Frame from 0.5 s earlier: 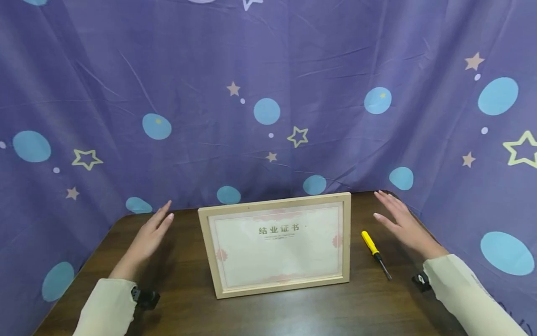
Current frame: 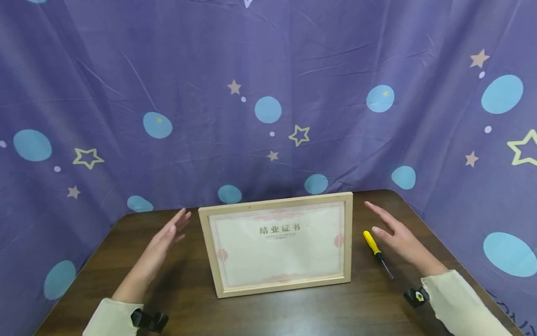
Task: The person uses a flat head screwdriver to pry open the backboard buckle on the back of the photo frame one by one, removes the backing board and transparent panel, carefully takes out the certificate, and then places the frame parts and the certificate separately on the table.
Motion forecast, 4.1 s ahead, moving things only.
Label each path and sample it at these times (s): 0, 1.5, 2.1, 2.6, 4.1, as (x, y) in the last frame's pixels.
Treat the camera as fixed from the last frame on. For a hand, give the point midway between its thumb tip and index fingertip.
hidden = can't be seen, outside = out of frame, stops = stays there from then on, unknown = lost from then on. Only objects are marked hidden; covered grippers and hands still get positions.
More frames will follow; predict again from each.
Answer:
wooden photo frame with certificate: (279, 245) (279, 246) (279, 245) (278, 244) (277, 233)
left hand: (173, 217) (206, 256) (207, 256) (205, 256) (201, 239)
right hand: (363, 215) (342, 243) (340, 244) (338, 242) (342, 234)

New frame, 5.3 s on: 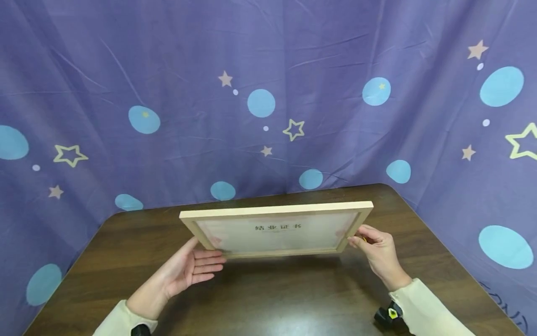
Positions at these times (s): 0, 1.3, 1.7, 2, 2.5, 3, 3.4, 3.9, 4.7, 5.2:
wooden photo frame with certificate: (279, 232) (276, 253) (274, 254) (275, 252) (277, 254) (281, 260) stops
right hand: (342, 234) (342, 230) (342, 231) (337, 237) (336, 240) (334, 244) (333, 248) stops

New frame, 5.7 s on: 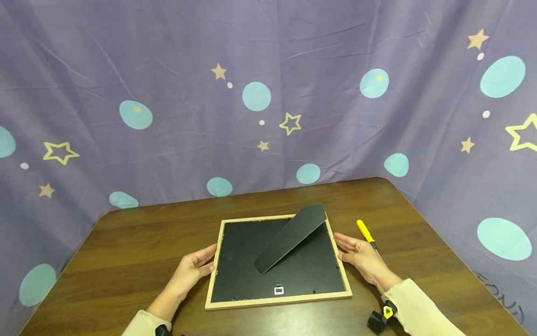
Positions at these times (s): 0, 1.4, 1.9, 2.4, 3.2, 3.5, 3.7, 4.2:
left hand: (210, 256) (202, 273) (201, 268) (197, 245) (194, 246) (205, 264) (209, 268) (216, 255)
right hand: (330, 245) (325, 216) (329, 225) (335, 249) (316, 242) (304, 235) (302, 236) (307, 247)

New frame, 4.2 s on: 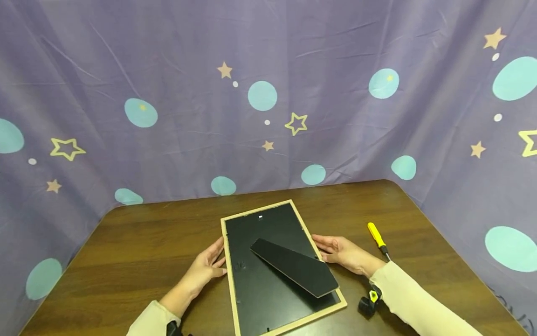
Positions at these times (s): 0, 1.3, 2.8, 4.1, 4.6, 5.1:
yellow-handled screwdriver: (382, 245) (382, 245) (379, 249) (342, 216) (295, 205) (270, 200)
left hand: (219, 254) (228, 247) stops
right hand: (310, 248) (331, 248) (365, 235) (343, 216) (297, 204) (270, 199)

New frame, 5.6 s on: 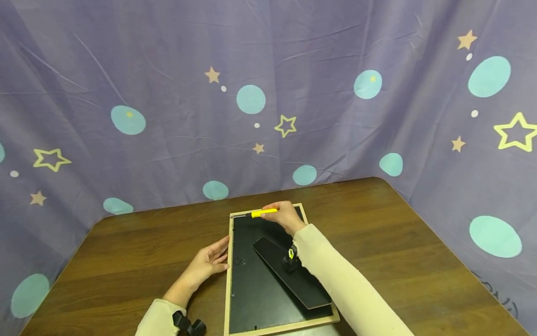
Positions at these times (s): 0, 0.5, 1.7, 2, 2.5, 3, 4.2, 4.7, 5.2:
yellow-handled screwdriver: (254, 214) (258, 222) (257, 223) (256, 223) (254, 219) (248, 214) (239, 210) (244, 210) (253, 217)
right hand: (256, 214) (260, 219) (258, 223) (258, 223) (253, 216) (244, 210) (231, 204) (237, 206) (249, 213)

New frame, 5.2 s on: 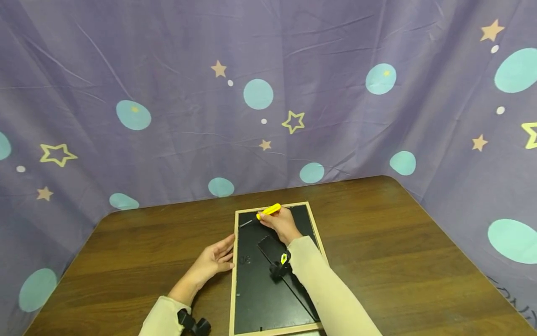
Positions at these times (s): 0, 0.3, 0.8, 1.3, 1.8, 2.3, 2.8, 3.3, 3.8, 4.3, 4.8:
yellow-handled screwdriver: (259, 216) (258, 214) (251, 211) (246, 208) (241, 206) (238, 205) (252, 209) (252, 212) (245, 209) (238, 207) (236, 208)
right hand: (255, 212) (253, 211) (244, 208) (238, 206) (232, 205) (229, 204) (244, 205) (245, 207) (237, 207) (229, 206) (228, 207)

